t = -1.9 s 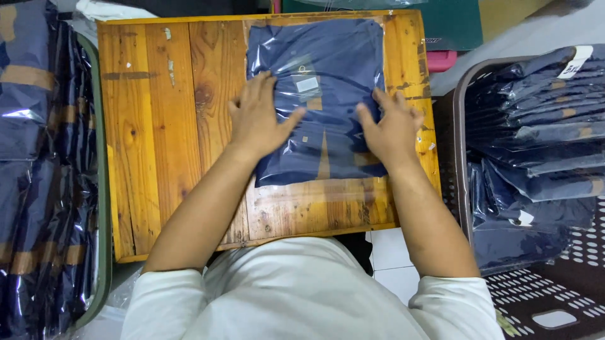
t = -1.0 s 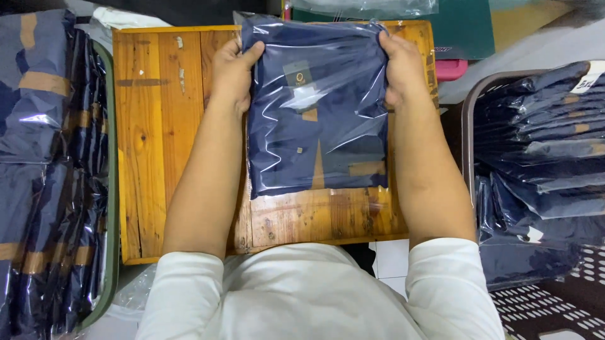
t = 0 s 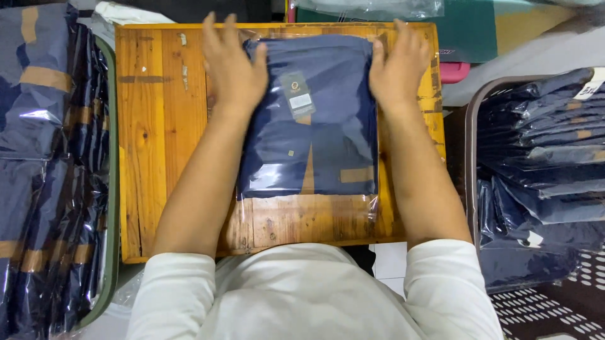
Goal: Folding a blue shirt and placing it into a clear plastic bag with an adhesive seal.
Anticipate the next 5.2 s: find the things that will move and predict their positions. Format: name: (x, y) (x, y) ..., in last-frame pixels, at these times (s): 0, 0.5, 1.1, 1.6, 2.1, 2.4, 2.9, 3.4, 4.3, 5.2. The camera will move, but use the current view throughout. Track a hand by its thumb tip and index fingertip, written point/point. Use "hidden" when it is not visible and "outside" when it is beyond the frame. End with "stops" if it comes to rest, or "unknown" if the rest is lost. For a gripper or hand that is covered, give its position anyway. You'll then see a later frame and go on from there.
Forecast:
left hand: (263, 46)/(235, 20) (314, 81)/(284, 44) (307, 78)/(282, 50) (274, 90)/(268, 62) (292, 160)/(277, 119) (290, 161)/(276, 119) (269, 221)/(273, 169) (273, 201)/(284, 180) (276, 200)/(266, 163) (265, 190)/(262, 172)
right hand: (375, 42)/(393, 23) (314, 80)/(332, 48) (317, 80)/(332, 51) (342, 97)/(348, 65) (331, 155)/(350, 125) (332, 157)/(350, 124) (326, 230)/(333, 177) (335, 195)/(343, 169) (288, 192)/(283, 156) (276, 197)/(288, 159)

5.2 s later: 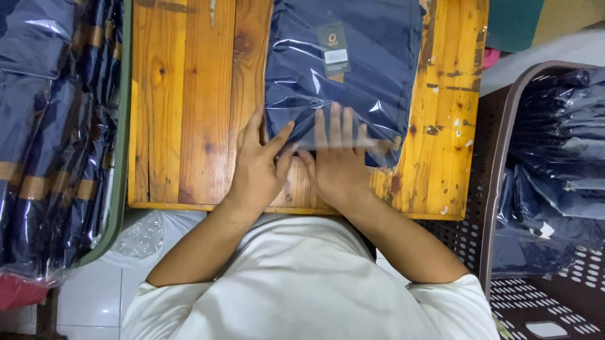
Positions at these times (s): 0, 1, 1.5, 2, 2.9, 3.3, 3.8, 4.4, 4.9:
folded blue shirt in clear plastic bag: (341, 77) (345, 72) (342, 63) (343, 64) (341, 62) (345, 60) (344, 60) (350, 66) (353, 69)
left hand: (293, 144)/(292, 123) (270, 156)/(292, 137) (270, 152)/(291, 135) (344, 165)/(371, 142) (369, 172)/(385, 148) (309, 138)/(320, 108) (266, 130)/(292, 110) (266, 135)/(278, 137) (272, 134)/(284, 135)
right hand: (299, 155)/(317, 116) (290, 137)/(299, 93) (290, 127)/(298, 82) (350, 156)/(362, 112) (345, 128)/(348, 101) (396, 194)/(397, 182) (423, 133)/(406, 126) (431, 137)/(425, 135) (434, 141)/(428, 138)

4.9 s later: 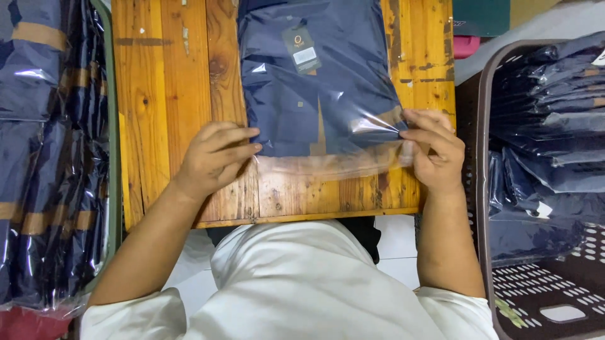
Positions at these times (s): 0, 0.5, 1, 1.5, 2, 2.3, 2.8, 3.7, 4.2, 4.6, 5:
folded blue shirt in clear plastic bag: (320, 79) (294, 167) (297, 125) (294, 124) (292, 125) (294, 128) (285, 128) (281, 130) (281, 131) (284, 129) (295, 125)
thin clear adhesive backing strip: hidden hidden hidden hidden (301, 19) (301, 19) hidden hidden (242, 12) (262, 6) (406, 4)
left hand: (249, 150)/(261, 150) (44, 101)/(68, 81) (201, 24)/(214, 24) (219, 26)/(215, 30) (232, 22)/(233, 26) (224, 28)/(234, 25) (227, 16)/(236, 12) (230, 13)/(237, 12) (231, 15)/(237, 13) (222, 15)/(231, 12) (224, 19)/(232, 16)
right hand: (406, 137)/(401, 135) (491, 130)/(470, 119) (412, 41)/(392, 46) (369, 50)/(379, 50) (279, 19)/(275, 17) (253, 18)/(242, 12) (238, 15)/(234, 8) (235, 12)/(236, 10) (241, 6)/(240, 9) outside outside

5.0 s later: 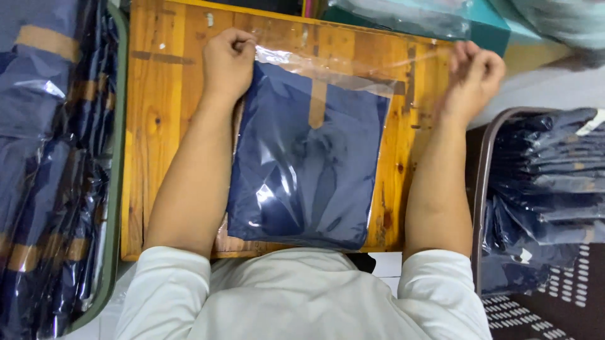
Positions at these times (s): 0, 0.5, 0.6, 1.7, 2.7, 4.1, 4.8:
folded blue shirt in clear plastic bag: (306, 155) (299, 156) (297, 156) (311, 159) (315, 167) (317, 161) (321, 158)
thin clear adhesive backing strip: (425, 57) (559, 125) (520, 103) hidden hidden hidden hidden
left hand: (249, 44)/(257, 42) (241, 45)/(247, 41) (241, 43)/(250, 41) (292, 64)/(291, 57) (251, 72)/(246, 77) (269, 78)/(271, 75) (268, 81)/(276, 73)
right hand: (479, 51)/(476, 55) (555, 128)/(550, 124) (521, 111)/(517, 110) (387, 87)/(391, 95) (380, 89)/(390, 93) (378, 93)/(390, 86) (391, 94)/(391, 90)

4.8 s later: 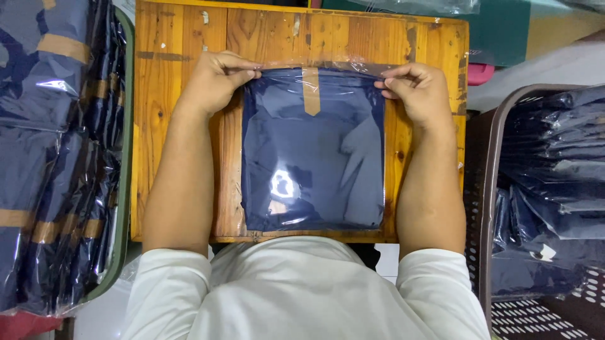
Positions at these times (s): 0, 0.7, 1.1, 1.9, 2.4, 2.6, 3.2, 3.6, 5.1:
left hand: (255, 74)/(263, 65) (248, 92)/(251, 83) (253, 91)/(254, 84) (250, 100)/(252, 93) (257, 94)/(251, 89) (260, 97)/(261, 91) (234, 92)/(236, 71) (309, 107)/(315, 75) (314, 104)/(302, 73)
right hand: (386, 81)/(385, 77) (386, 86)/(380, 79) (386, 80)/(381, 74) (387, 94)/(379, 82) (388, 93)/(377, 80) (387, 91)/(376, 80) (388, 94)/(381, 87) (403, 77)/(396, 46) (318, 102)/(331, 71)

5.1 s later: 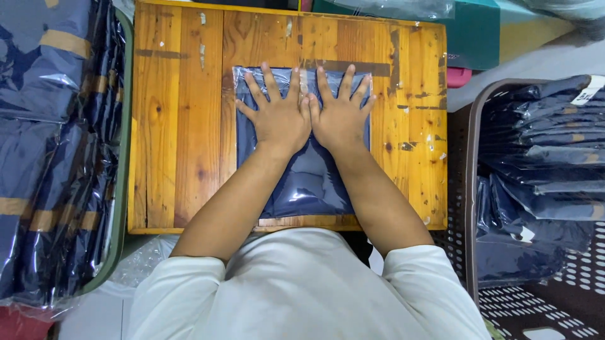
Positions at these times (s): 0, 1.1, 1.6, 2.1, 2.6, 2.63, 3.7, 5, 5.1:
left hand: (307, 96)/(294, 68) (306, 101)/(294, 74) (307, 103)/(295, 75) (308, 103)/(295, 76) (309, 103)/(293, 74) (307, 103)/(291, 72) (301, 117)/(293, 89) (305, 83)/(309, 73) (314, 78)/(314, 71)
right hand: (310, 94)/(322, 67) (311, 99)/(324, 70) (311, 103)/(318, 77) (311, 103)/(318, 78) (312, 104)/(320, 77) (313, 104)/(320, 78) (299, 129)/(317, 96) (282, 213)/(287, 179) (281, 203)/(287, 169)

